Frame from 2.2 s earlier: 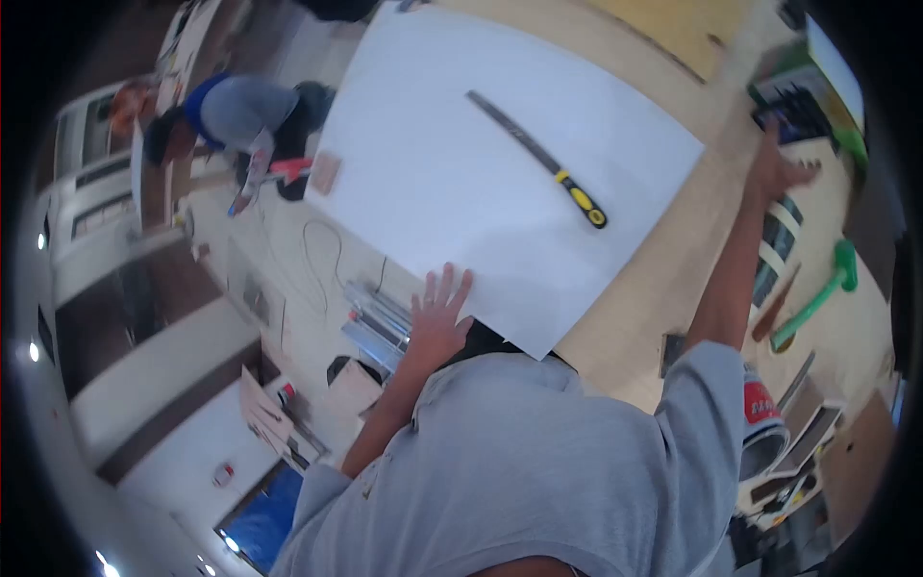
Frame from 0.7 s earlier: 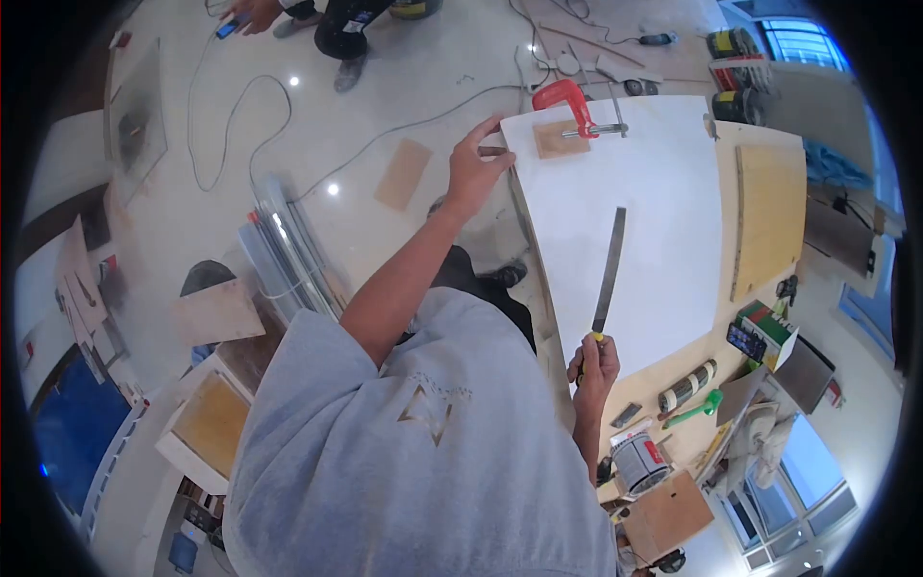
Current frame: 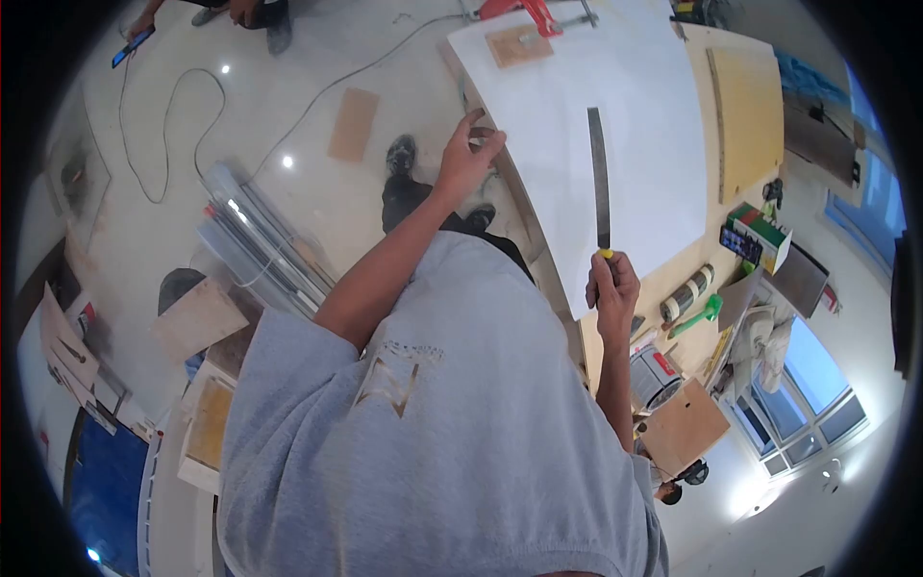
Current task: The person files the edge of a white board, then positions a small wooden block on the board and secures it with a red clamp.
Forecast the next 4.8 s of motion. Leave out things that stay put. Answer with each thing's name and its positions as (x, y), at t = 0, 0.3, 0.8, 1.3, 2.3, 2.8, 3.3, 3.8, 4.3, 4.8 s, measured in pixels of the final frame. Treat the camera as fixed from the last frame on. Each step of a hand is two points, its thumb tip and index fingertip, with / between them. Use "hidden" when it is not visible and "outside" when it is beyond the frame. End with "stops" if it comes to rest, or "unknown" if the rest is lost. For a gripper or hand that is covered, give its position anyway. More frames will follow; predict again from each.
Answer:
metal file with yellow and black handle: (603, 213) (617, 252) (638, 299) (636, 309) (639, 305) (636, 301) (635, 300) (635, 300) stops
left hand: (504, 136)/(480, 114) (521, 180)/(519, 170) (557, 264)/(557, 264) (575, 317)/(567, 315) (469, 365)/(463, 344) (447, 369)/(461, 360) (425, 363)/(441, 354) (419, 362)/(433, 354) (415, 366)/(427, 355) (381, 348)/(396, 340)
right hand: (598, 256)/(593, 261) (612, 292)/(607, 293) (628, 329)/(625, 330) (626, 338)/(624, 340) (622, 326)/(622, 332) (613, 323)/(614, 328) (610, 321)/(614, 324) (609, 321)/(614, 326) (611, 319)/(617, 321) (611, 318)/(625, 314)

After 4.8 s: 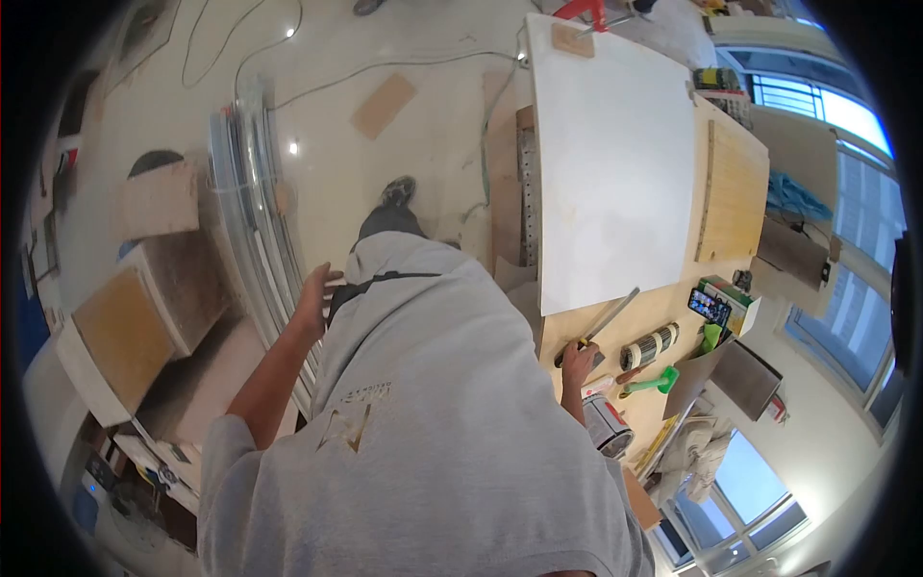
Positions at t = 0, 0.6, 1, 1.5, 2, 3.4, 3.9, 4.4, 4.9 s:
left hand: (328, 263)/(343, 273) (542, 108)/(541, 109) (546, 105)/(543, 101) (583, 2)/outside (613, 6)/(627, 13) (647, 30)/(653, 21) (644, 46)/(626, 25) (646, 37)/(629, 30) (646, 35)/(629, 25)
right hand: (574, 341)/(588, 342) (568, 357)/(580, 362) (585, 353)/(582, 354) (628, 223)/(624, 217) (611, 36)/(630, 35) (600, 23)/(609, 25) (592, 22)/(595, 25) (587, 28)/(589, 32) (595, 27)/(595, 28)

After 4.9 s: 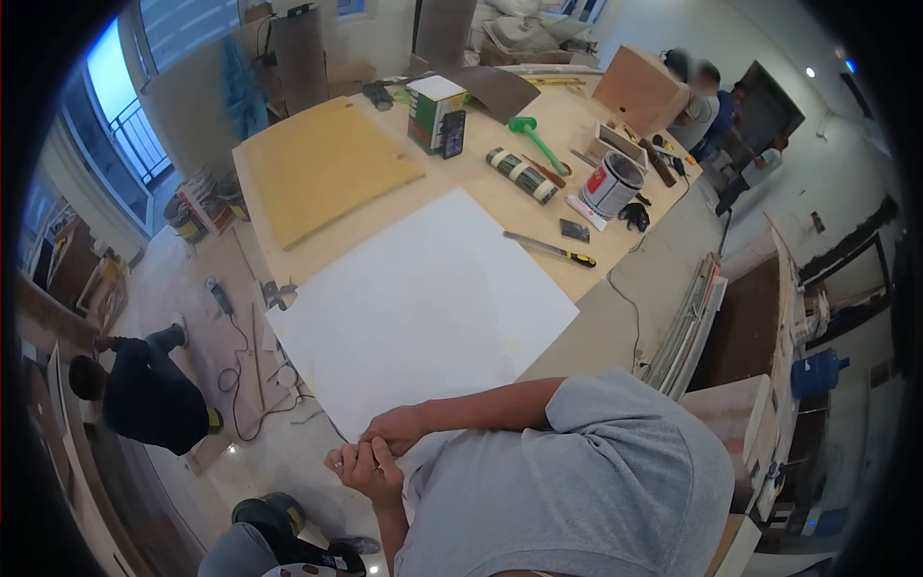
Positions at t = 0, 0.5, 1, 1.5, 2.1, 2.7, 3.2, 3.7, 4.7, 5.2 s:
left hand: (373, 440)/(377, 455) (364, 462)/(353, 467) (366, 456)/(367, 467) (356, 444)/(377, 443) (359, 421)/(368, 429) (357, 453)/(360, 445) (396, 457)/(372, 451) (344, 434)/(328, 433) (385, 484)/(375, 450) (382, 450)/(368, 465)

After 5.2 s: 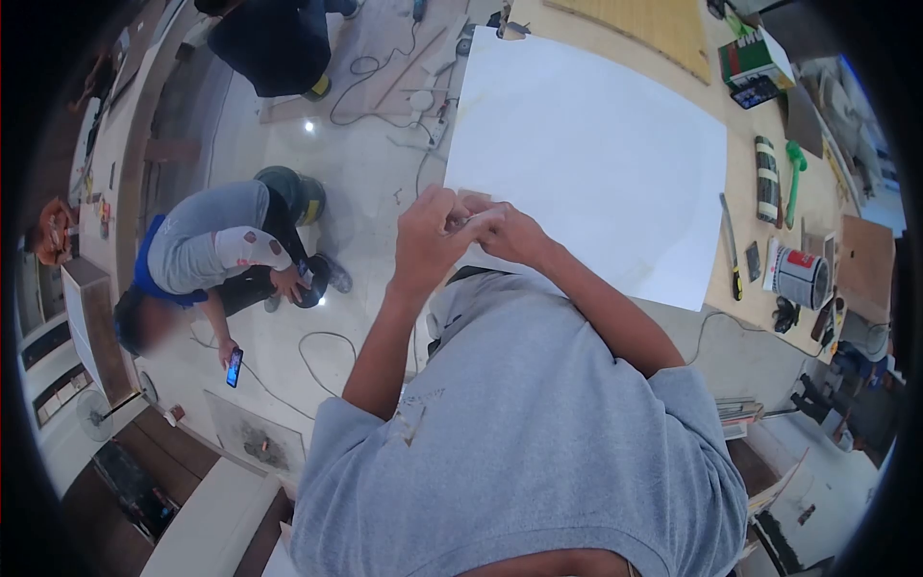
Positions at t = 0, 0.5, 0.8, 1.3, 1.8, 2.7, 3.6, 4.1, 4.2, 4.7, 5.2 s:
red C-clamp: (456, 219) (447, 227) (435, 222) (449, 221) (453, 214) (458, 216) hidden hidden hidden hidden (450, 207)
left hand: (485, 221)/(458, 220) (434, 214)/(438, 194) (412, 235)/(404, 206) (435, 232)/(441, 214) (439, 235)/(456, 206) (453, 226)/(461, 208) (458, 221)/(463, 208) (458, 225)/(461, 213) (458, 221)/(463, 207) (460, 224)/(466, 208) (456, 218)/(454, 205)
right hand: (466, 228)/(462, 213) (463, 224)/(460, 210) (464, 237)/(458, 215) (458, 246)/(460, 209) (430, 264)/(437, 234) (465, 225)/(473, 186) (469, 235)/(454, 209) (485, 217)/(452, 200) (481, 214)/(459, 190) (472, 216)/(453, 180) (513, 230)/(498, 183)

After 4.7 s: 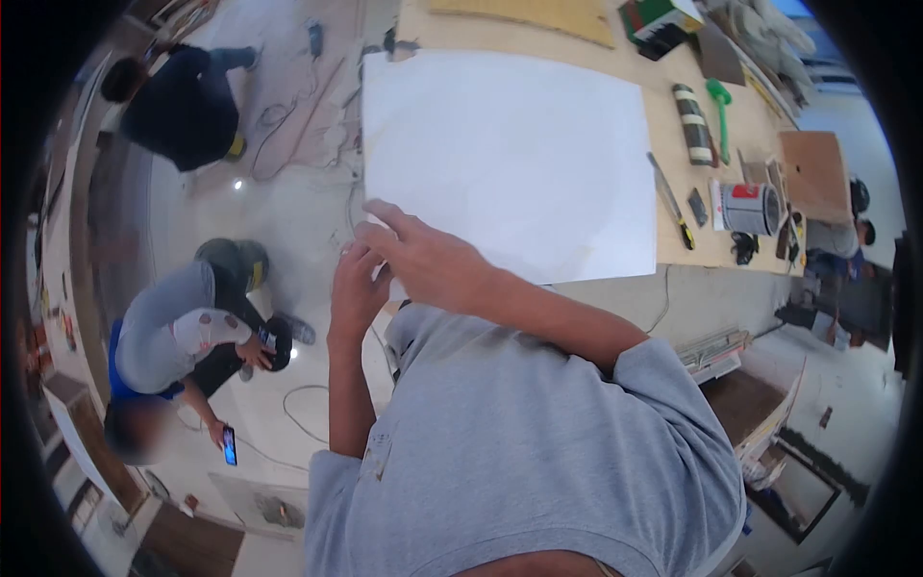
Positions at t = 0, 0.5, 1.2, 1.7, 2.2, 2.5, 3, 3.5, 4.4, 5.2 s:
metal file with yellow and black handle: (674, 201) (674, 201) (674, 201) (674, 201) (674, 201) (674, 201) (674, 201) (674, 201) (673, 199) (693, 190)
red C-clamp: hidden (376, 252) (380, 274) (369, 262) (315, 270) (306, 285) (294, 300) (335, 327) hidden (460, 444)
small wooden block: (387, 254) (387, 254) (384, 257) (391, 268) (339, 270) (324, 261) (408, 145) (516, 39) stops
left hand: (390, 266)/(391, 249) (385, 261)/(380, 249) (382, 277)/(382, 257) (369, 274)/(368, 264) (321, 272)/(315, 255) (302, 284)/(299, 269) (278, 290)/(274, 283) (323, 303)/(320, 301) (431, 385)/(435, 394) (468, 432)/(464, 441)
right hand: (395, 262)/(366, 234) (442, 257)/(416, 215) (406, 280)/(381, 237) (415, 266)/(365, 254) (353, 287)/(340, 238) (355, 282)/(314, 248) (404, 171)/(421, 129) (480, 133)/(501, 104) (670, 207)/(677, 202) (557, 340)/(545, 345)

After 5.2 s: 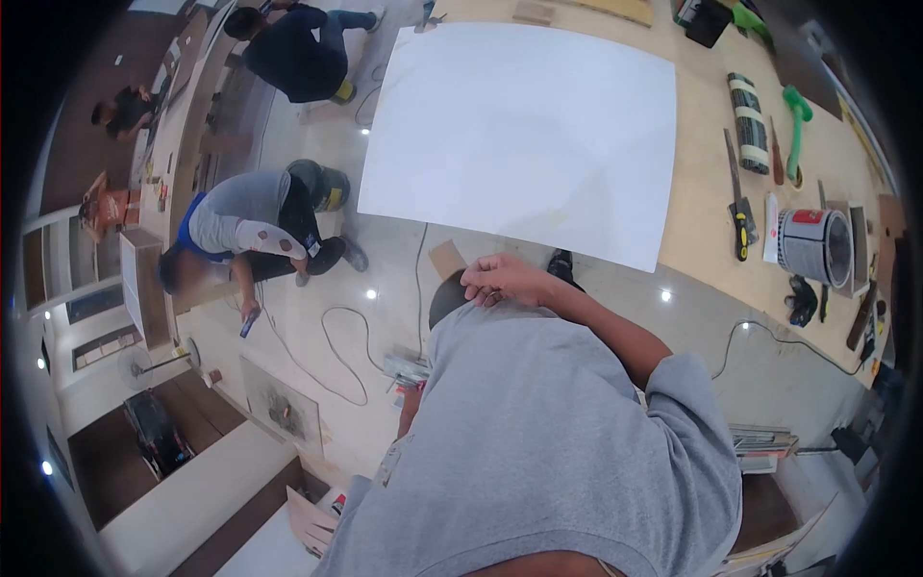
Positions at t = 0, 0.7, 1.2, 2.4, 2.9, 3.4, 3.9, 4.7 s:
large white board: (525, 133) (525, 133) (509, 153) (535, 221) (548, 239) (523, 211) (535, 223) (561, 232)
red C-clamp: (415, 388) (385, 404) (390, 404) (485, 460) (486, 454) (479, 449) stops
left hand: (426, 379)/(423, 389) (395, 401)/(395, 409) (399, 401)/(399, 408) (480, 442)/(477, 448) (480, 438)/(475, 442) (476, 436)/(471, 441) (481, 446)/(482, 449) (487, 446)/(483, 453)
right hand: (468, 277)/(464, 284) (439, 203)/(446, 201) (461, 249)/(467, 249) (589, 323)/(599, 308) (599, 335)/(609, 311) (589, 300)/(597, 277) (601, 330)/(610, 294) (622, 366)/(609, 353)

